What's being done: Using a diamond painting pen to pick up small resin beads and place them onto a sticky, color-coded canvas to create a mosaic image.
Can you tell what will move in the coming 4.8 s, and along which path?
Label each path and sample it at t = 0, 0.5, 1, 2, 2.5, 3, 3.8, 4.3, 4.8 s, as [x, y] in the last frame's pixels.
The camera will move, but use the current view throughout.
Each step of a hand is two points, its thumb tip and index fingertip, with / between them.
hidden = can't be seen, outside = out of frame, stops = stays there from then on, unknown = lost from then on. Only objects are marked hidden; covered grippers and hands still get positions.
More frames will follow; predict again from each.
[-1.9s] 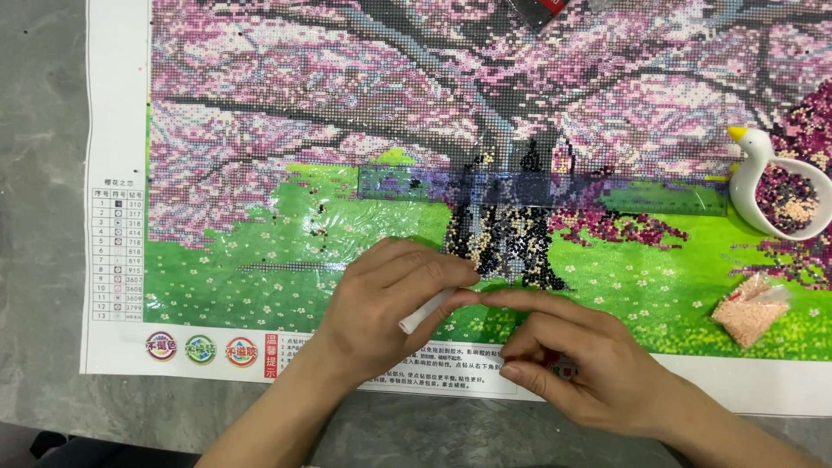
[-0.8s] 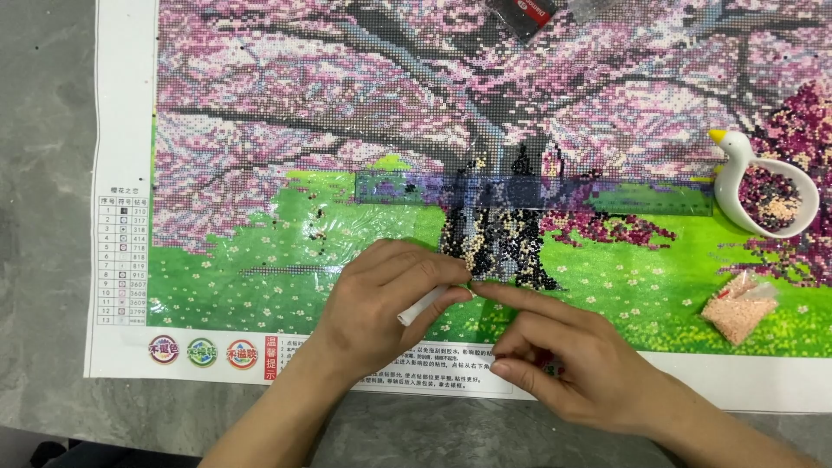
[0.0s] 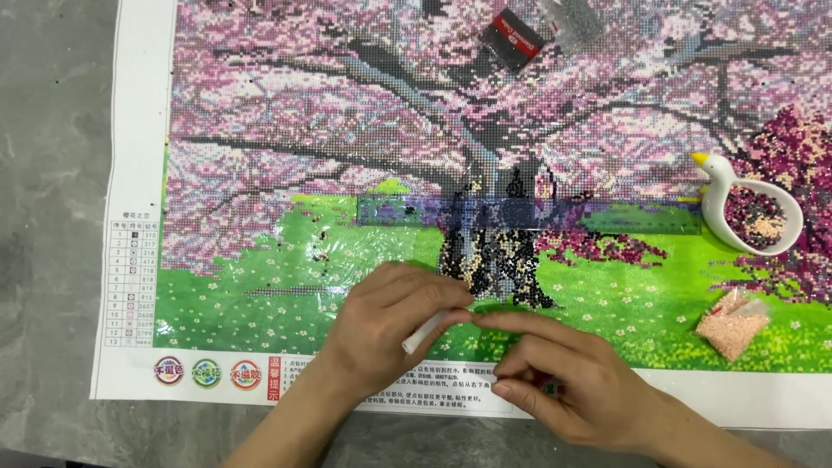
white diamond painting pen: [430, 326] [407, 326] [436, 352] [458, 356] [463, 360] [465, 361] [463, 356] [464, 354] [467, 366]
left hand: [470, 315]/[468, 303] [466, 327]/[469, 309] [485, 385]/[498, 363] [494, 398]/[502, 393] [495, 403]/[502, 402] [497, 407]/[502, 404] [499, 400]/[506, 395] [498, 399]/[507, 390] [500, 410]/[509, 400]
right hand: [501, 386]/[503, 384] [505, 385]/[504, 380] [504, 385]/[500, 376] [497, 415]/[495, 406] [496, 424]/[501, 418] [498, 425]/[498, 419] [501, 418]/[499, 408] [502, 415]/[500, 406] [509, 403]/[503, 399]

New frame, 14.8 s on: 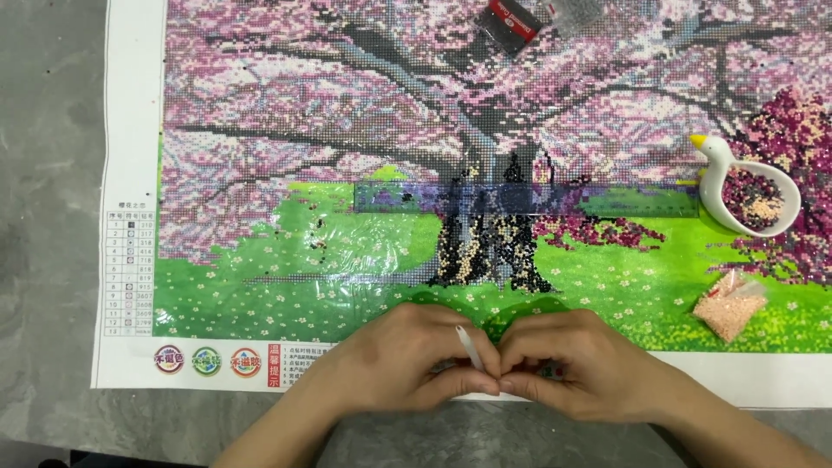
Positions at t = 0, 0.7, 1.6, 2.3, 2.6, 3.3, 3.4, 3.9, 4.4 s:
white diamond painting pen: [474, 356] [472, 345] [473, 346] [472, 347] [473, 349] [460, 342] [447, 331] [435, 315] [434, 321]
left hand: [495, 392]/[498, 380] [496, 390]/[497, 375] [496, 389]/[496, 376] [496, 390]/[496, 377] [495, 392]/[494, 377] [487, 386]/[493, 370] [480, 374]/[485, 358] [476, 354]/[478, 345] [479, 356]/[482, 346]
right hand: [499, 386]/[500, 383] [497, 386]/[504, 382] [495, 387]/[502, 380] [495, 386]/[501, 380] [494, 387]/[503, 382] [497, 383]/[496, 376] [499, 377]/[499, 370] [492, 391]/[483, 351] [493, 376]/[487, 357]

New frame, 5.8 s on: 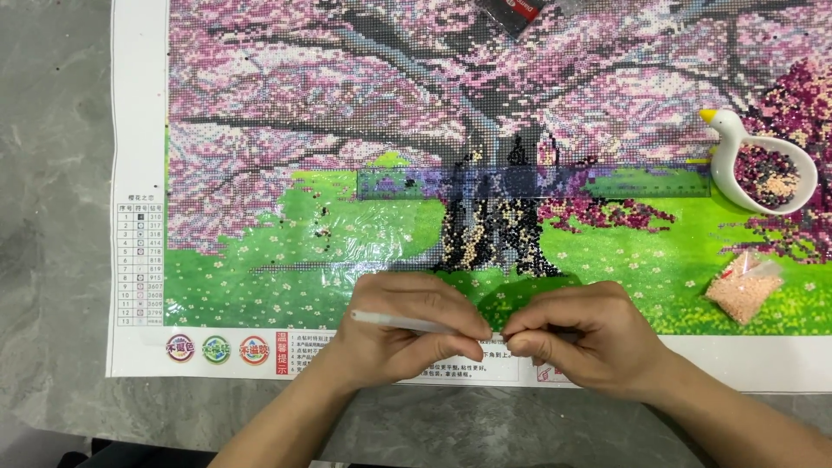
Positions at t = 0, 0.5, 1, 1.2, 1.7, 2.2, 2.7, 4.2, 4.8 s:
white diamond painting pen: [420, 326] [421, 326] [456, 350] [438, 341] [424, 340] [144, 295] [193, 288] [191, 280] [190, 279]
left hand: [481, 356]/[487, 333] [481, 359]/[489, 339] [499, 383]/[507, 364] [492, 373]/[500, 347] [477, 355]/[482, 331] [215, 276]/[216, 269] [237, 268]/[236, 263] [240, 269]/[241, 266] [235, 269]/[235, 263]
right hand: [510, 343]/[502, 335] [510, 347]/[505, 340] [515, 332]/[511, 339] [516, 331]/[508, 332] [527, 319]/[512, 310] [530, 310]/[520, 298] [528, 316]/[525, 305] [517, 321]/[519, 312] [514, 321]/[519, 314]

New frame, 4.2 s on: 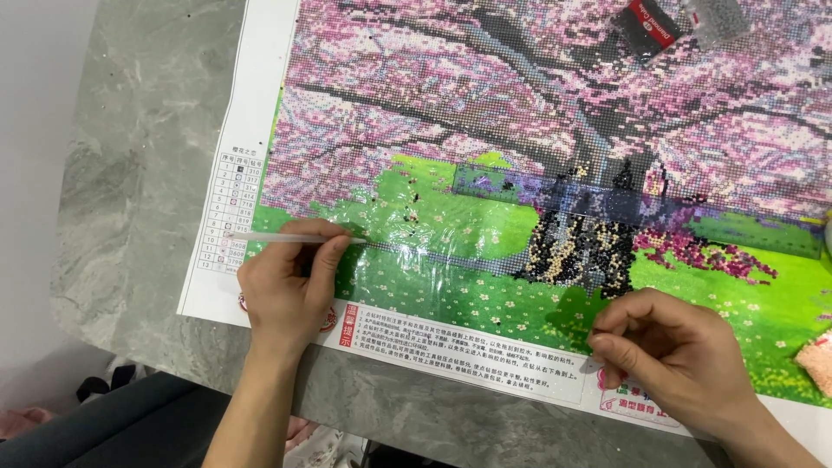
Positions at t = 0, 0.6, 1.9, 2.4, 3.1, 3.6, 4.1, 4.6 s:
white diamond painting pen: [295, 238] [295, 237] [301, 240] [305, 241] [291, 236] [351, 251] [377, 272] [469, 345]
left hand: [340, 237]/[340, 234] [336, 235]/[336, 230] [344, 237]/[346, 234] [349, 242]/[350, 237] [324, 240]/[339, 243] [364, 257]/[364, 248] [386, 282]/[371, 283] [480, 351]/[466, 329]

